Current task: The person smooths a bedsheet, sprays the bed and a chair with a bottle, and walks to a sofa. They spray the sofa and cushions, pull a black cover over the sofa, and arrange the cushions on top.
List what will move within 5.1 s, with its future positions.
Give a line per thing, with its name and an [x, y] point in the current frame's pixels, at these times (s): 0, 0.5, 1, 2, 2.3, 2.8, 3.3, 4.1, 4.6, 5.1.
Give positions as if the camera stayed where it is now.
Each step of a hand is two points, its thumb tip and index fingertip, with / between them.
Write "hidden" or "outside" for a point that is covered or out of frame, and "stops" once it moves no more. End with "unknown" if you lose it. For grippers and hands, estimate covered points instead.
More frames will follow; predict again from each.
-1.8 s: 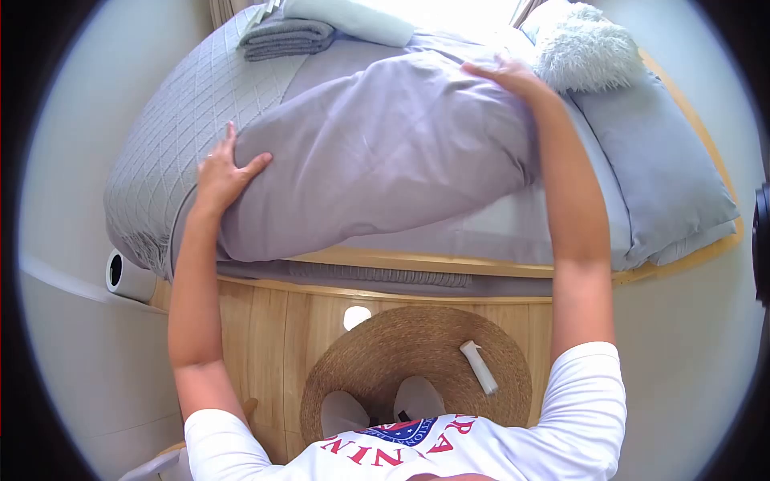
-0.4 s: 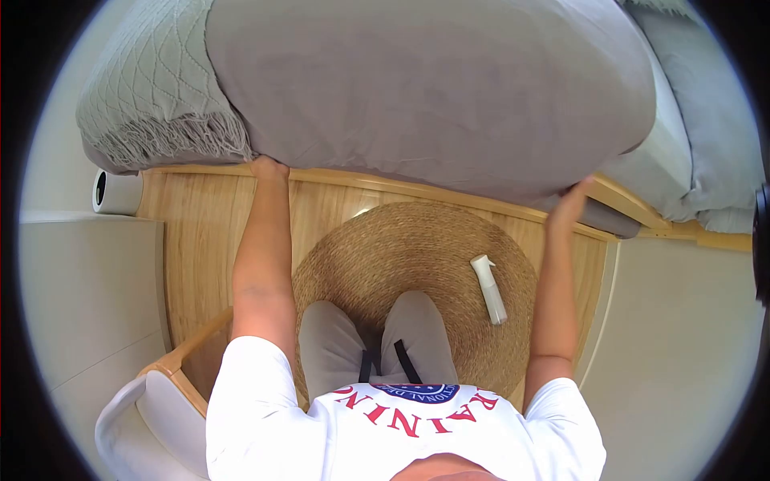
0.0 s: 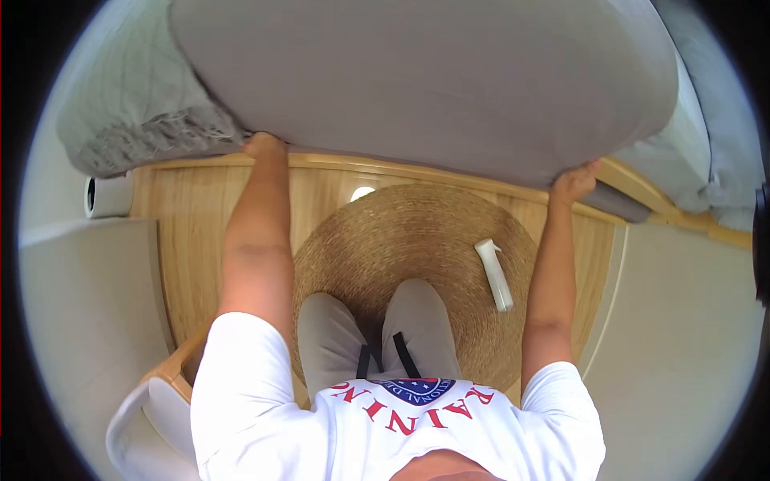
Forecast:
mauve bedsheet: [421, 84] outside outside outside outside outside outside hidden hidden hidden
white spray bottle: [494, 274] [487, 276] [477, 391] [174, 234] hidden hidden hidden hidden outside outside
left hand: [240, 130]/[248, 123] [232, 296]/[220, 294] [241, 419]/[207, 422] [231, 409]/[204, 418] [236, 414]/[209, 421] [216, 347]/[181, 327] [107, 223]/[129, 182] [712, 312]/[689, 276] [664, 405]/[659, 391] outside
right hand: [594, 160]/[583, 155] [471, 274]/[492, 252] [509, 244]/[526, 219] [134, 221]/[145, 186] unknown

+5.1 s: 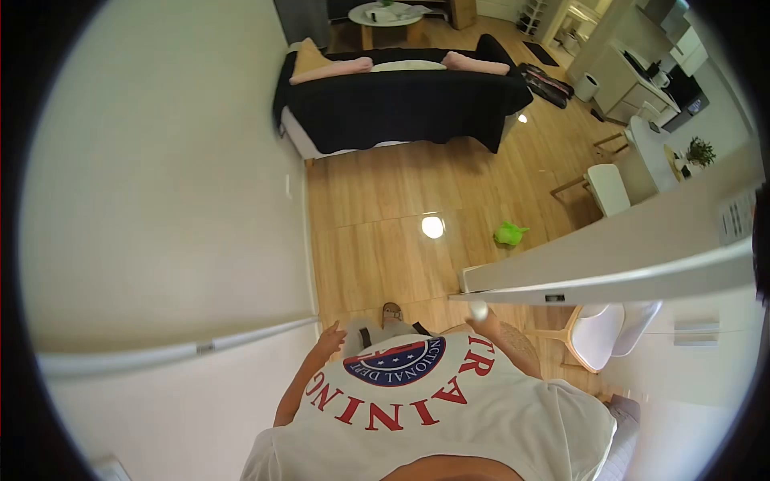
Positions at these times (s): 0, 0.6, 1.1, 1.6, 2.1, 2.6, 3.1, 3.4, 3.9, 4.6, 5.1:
white spray bottle: [478, 313] [419, 104] [501, 99] [515, 87] [538, 73] [547, 63] [540, 24] [496, 7] [444, 15] [351, 45] [331, 28]
tan cushion: [309, 57] [309, 57] [309, 57] [309, 57] [309, 57] [309, 57] [309, 57] [309, 57] [309, 57] [309, 57] [335, 28]
left hand: [342, 327]/[340, 326] [312, 165]/[308, 167] [379, 100]/[366, 97] [384, 108]/[362, 92] [470, 71]/[463, 61] [510, 80]/[502, 71] [493, 59]/[484, 65] [496, 59]/[489, 65] [492, 51]/[494, 60] [466, 37]/[473, 45] [409, 33]/[414, 41]
right hand: [468, 320]/[477, 307] [407, 91]/[416, 89] [498, 84]/[504, 89] [507, 80]/[512, 83] [533, 67]/[531, 68] [547, 61]/[542, 60] [537, 27]/[533, 24] [496, 10]/[487, 8] [451, 14]/[442, 17] [351, 45]/[344, 48] [333, 28]/[330, 33]

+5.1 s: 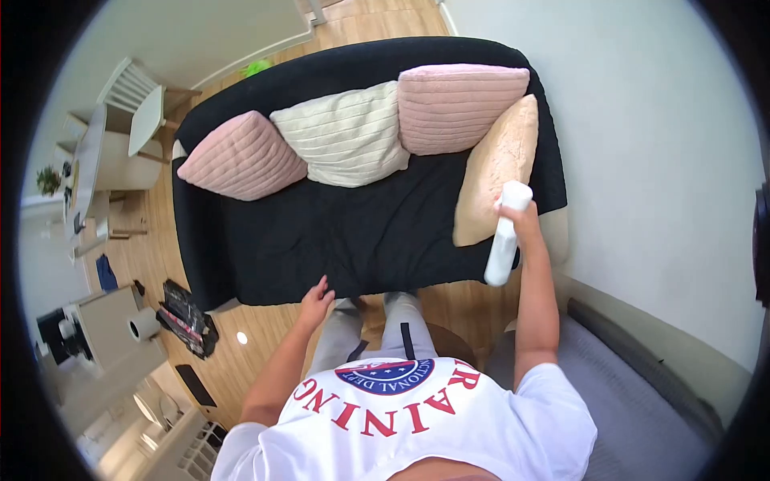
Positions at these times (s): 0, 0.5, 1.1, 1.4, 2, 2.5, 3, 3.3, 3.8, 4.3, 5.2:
white spray bottle: [507, 234] [468, 302] [411, 255] [392, 207] [463, 219] [457, 169] [457, 169] [457, 169] [457, 169] [460, 189] [269, 358]
tan cushion: [494, 172] [375, 235] [366, 230] [352, 248] stops
white ribbed cushion: [344, 136] [344, 136] [344, 136] [342, 135] [330, 168] [350, 217] [347, 221] [349, 226] [360, 233] [356, 237] [179, 371]
left hand: [331, 293]/[322, 276] [328, 257]/[325, 247] [366, 222]/[355, 202] [338, 137]/[329, 100] [278, 178]/[279, 171] [349, 206]/[343, 188] [296, 205]/[285, 208] [322, 231]/[301, 220] [351, 227]/[339, 204] [331, 234]/[332, 225] [175, 392]/[171, 381]
right hand: [501, 212]/[504, 200] [452, 296]/[454, 276] [399, 250]/[399, 240] [375, 203]/[381, 192] [441, 196]/[459, 189] [355, 218]/[360, 194] [397, 210]/[411, 213] [389, 216]/[404, 196] [404, 197]/[407, 178] [458, 195]/[463, 178] [283, 345]/[271, 311]

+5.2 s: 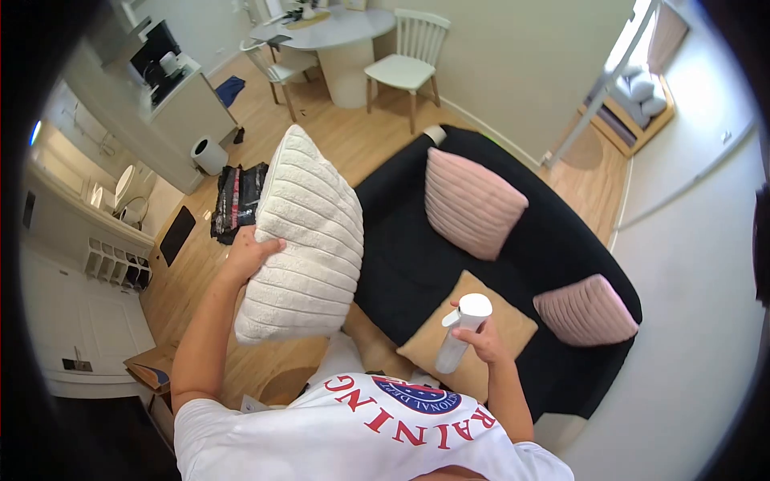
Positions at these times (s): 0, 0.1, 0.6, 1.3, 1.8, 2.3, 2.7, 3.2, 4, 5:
white spray bottle: [462, 332] [410, 315] [250, 168] [312, 82] [315, 158] [396, 214] [362, 241] [385, 269] [338, 266] [345, 365]
white ribbed cushion: [303, 240] [276, 231] [199, 171] [278, 26] [329, 28] stops
pink ribbed cushion: [472, 203] [472, 203] [472, 203] [472, 203] [472, 203] [463, 201] [445, 208] [405, 261] [414, 253] [413, 253]
left hand: [288, 247]/[290, 235] [250, 227]/[254, 218] [186, 147]/[190, 149] outside/[271, 4] [339, 65]/[341, 64] [422, 172]/[453, 150] [434, 167]/[443, 175] [414, 260]/[426, 270] [456, 263]/[470, 264] [387, 280]/[411, 277]
right hand: [454, 333]/[456, 306] [396, 312]/[403, 283] [251, 169]/[258, 161] [306, 84]/[317, 82] [339, 150]/[347, 163] [417, 209]/[419, 222] [374, 242]/[381, 252] [403, 269]/[407, 272] [342, 260]/[348, 263] [360, 359]/[363, 366]

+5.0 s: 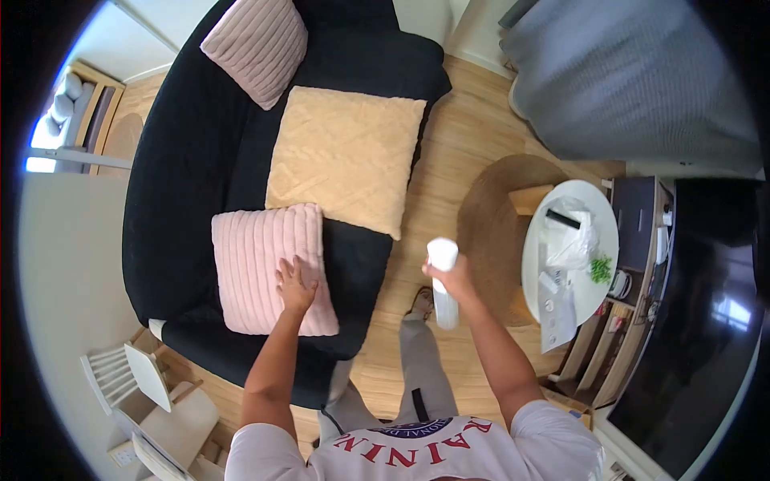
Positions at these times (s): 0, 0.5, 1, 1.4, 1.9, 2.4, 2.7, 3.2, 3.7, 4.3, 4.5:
white spray bottle: [444, 283] [437, 192] [356, 53] [413, 39] [362, 125] [387, 74] [296, 150] [251, 225] [245, 203] stops
pink ribbed cushion: [272, 269] [252, 271] stops
pink ribbed cushion: [257, 46] [257, 46] [267, 40] [304, 89] [334, 155] [330, 154] [337, 144] stops
black sofa cover: [247, 168] [247, 168] [247, 168] [247, 168] [247, 168] [247, 168] [247, 168] [247, 168] [247, 168] [313, 38] [329, 44]
left hand: [317, 284]/[298, 257] [279, 200]/[250, 196] [249, 42]/[234, 49] [228, 120]/[224, 134] [328, 139]/[299, 148] [324, 138]/[295, 149] [291, 144]/[267, 171] [279, 185]/[247, 200] [329, 171]/[283, 173] [408, 17]/[379, 5] [433, 16]/[404, 6]
right hand: [425, 268]/[432, 259] [401, 171]/[407, 158] [317, 18]/[324, 16] [366, 11]/[365, 10] [343, 85]/[337, 82] [333, 62]/[338, 58] [235, 99]/[243, 106] [389, 2]/outside [416, 11]/[425, 0] outside outside

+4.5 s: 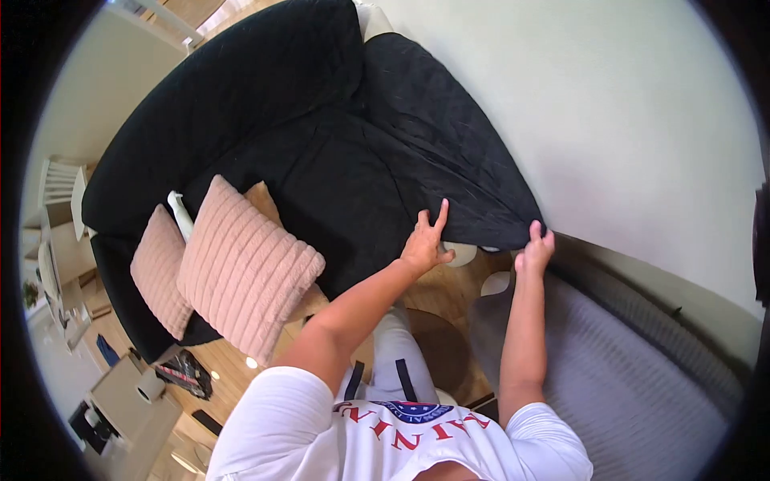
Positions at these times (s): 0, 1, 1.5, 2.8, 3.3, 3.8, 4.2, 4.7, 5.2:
white spray bottle: [180, 214] [180, 214] [180, 214] [180, 214] [180, 214] [181, 247] [243, 425] [334, 439] [334, 431]
pink ribbed cushion: [159, 269] [159, 269] [159, 269] [159, 284] [186, 355] [208, 408] [286, 415] stops
pink ribbed cushion: [247, 267] [247, 267] [247, 267] [235, 380] stops
black sofa cover: [319, 162] [295, 177] [282, 166] [183, 258] stops
left hand: [444, 247]/[435, 201] [323, 287]/[327, 265] [363, 292]/[361, 265] [213, 421]/[215, 419] [191, 381]/[199, 374] [223, 401]/[227, 398] [245, 413]/[249, 416] [329, 430]/[339, 429] [332, 430]/[342, 429]
right hand: [537, 219]/[542, 217] [393, 224]/[393, 215] [401, 257]/[400, 251] [170, 303]/[171, 284] [185, 351]/[194, 343] [188, 263]/[193, 250] [241, 402]/[228, 397] [218, 335]/[217, 331] [219, 323]/[218, 319]

